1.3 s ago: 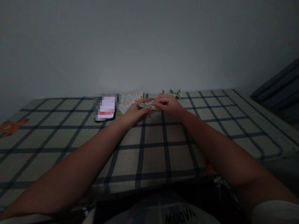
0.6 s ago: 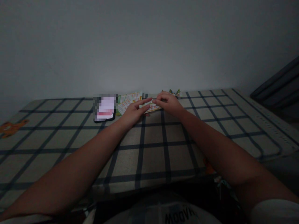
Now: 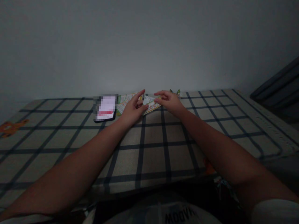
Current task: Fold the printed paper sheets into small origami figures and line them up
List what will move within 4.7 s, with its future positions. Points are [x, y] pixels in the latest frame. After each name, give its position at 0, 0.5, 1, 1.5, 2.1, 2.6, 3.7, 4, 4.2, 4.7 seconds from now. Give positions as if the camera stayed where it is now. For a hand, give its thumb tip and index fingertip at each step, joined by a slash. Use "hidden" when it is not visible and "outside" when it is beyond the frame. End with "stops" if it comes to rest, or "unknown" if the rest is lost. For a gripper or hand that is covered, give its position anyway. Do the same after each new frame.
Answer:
folded printed paper sheet: [151, 105] [151, 112] [154, 113] [154, 110] [151, 105] [151, 105] [148, 100] stops
left hand: [150, 106]/[145, 91] [155, 110]/[152, 112] [156, 111]/[152, 114] [155, 110]/[153, 110] [152, 107]/[147, 102] [151, 107]/[146, 100] [148, 103]/[142, 97] [147, 101]/[141, 96] [146, 101]/[141, 96] [147, 103]/[144, 99]
right hand: [154, 101]/[154, 97] [151, 105]/[151, 94] [151, 101]/[156, 105] [151, 102]/[160, 107] [151, 105]/[156, 108] [151, 105]/[156, 109] [150, 107]/[152, 111] [151, 107]/[154, 111] [151, 108]/[154, 110] [154, 100]/[158, 104]

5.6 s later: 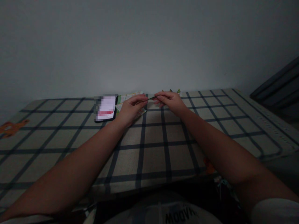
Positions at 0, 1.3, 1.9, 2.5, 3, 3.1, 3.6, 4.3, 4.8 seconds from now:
folded printed paper sheet: [150, 99] [150, 100] [149, 98] [149, 98] [150, 101] [151, 105] [150, 109] [150, 105] [149, 104]
left hand: [148, 102]/[147, 99] [151, 107]/[150, 100] [149, 102]/[149, 103] [150, 101]/[149, 103] [151, 107]/[148, 96] [153, 108]/[151, 102] [155, 109]/[150, 114] [154, 106]/[152, 108] [152, 104]/[152, 105]
right hand: [156, 97]/[154, 97] [158, 102]/[155, 100] [157, 102]/[155, 100] [155, 99]/[157, 102] [155, 101]/[158, 97] [154, 102]/[158, 98] [152, 105]/[152, 92] [152, 99]/[154, 103] [151, 105]/[152, 106]

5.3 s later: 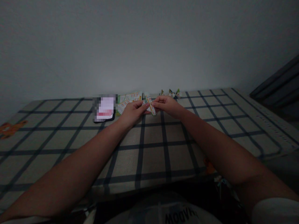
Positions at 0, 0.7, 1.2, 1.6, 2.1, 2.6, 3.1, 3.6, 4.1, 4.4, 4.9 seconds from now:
left hand: [152, 104]/[152, 107] [152, 104]/[150, 108] [150, 103]/[148, 105] [151, 104]/[141, 110] [148, 101]/[142, 107] [149, 103]/[145, 109] [150, 103]/[147, 104] [147, 100]/[144, 102] [148, 100]/[147, 104] [144, 97]/[145, 99] [138, 93]/[142, 96]

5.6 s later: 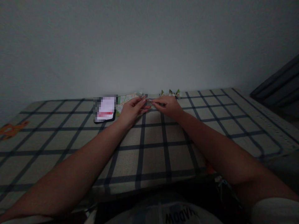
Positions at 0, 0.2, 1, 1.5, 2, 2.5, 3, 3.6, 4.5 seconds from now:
folded printed paper sheet: [149, 101] [148, 103] [149, 105] stops
left hand: [148, 99]/[147, 100] [147, 99]/[145, 103] [150, 103]/[150, 99] [152, 105]/[151, 99] [151, 107]/[151, 100] [150, 113]/[152, 100] [151, 109]/[148, 92] [146, 100]/[148, 101] [149, 104]/[148, 108]

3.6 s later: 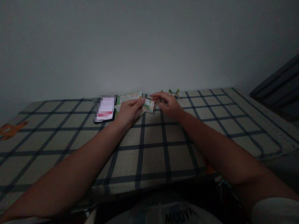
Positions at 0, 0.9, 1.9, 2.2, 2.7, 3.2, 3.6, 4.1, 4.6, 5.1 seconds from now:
left hand: [146, 100]/[147, 101] [149, 104]/[148, 108] [146, 100]/[145, 102] [145, 100]/[146, 102] [148, 101]/[147, 105] [148, 102]/[146, 106] [148, 102]/[146, 101] [149, 104]/[147, 106] [148, 105]/[147, 106] [149, 103]/[146, 98]
right hand: [157, 103]/[149, 98] [150, 107]/[152, 108] [153, 103]/[150, 105] [152, 105]/[149, 102] [153, 102]/[152, 102] [152, 102]/[153, 102] [154, 98]/[157, 100] [152, 103]/[155, 105] [152, 104]/[152, 106] [155, 104]/[149, 104]

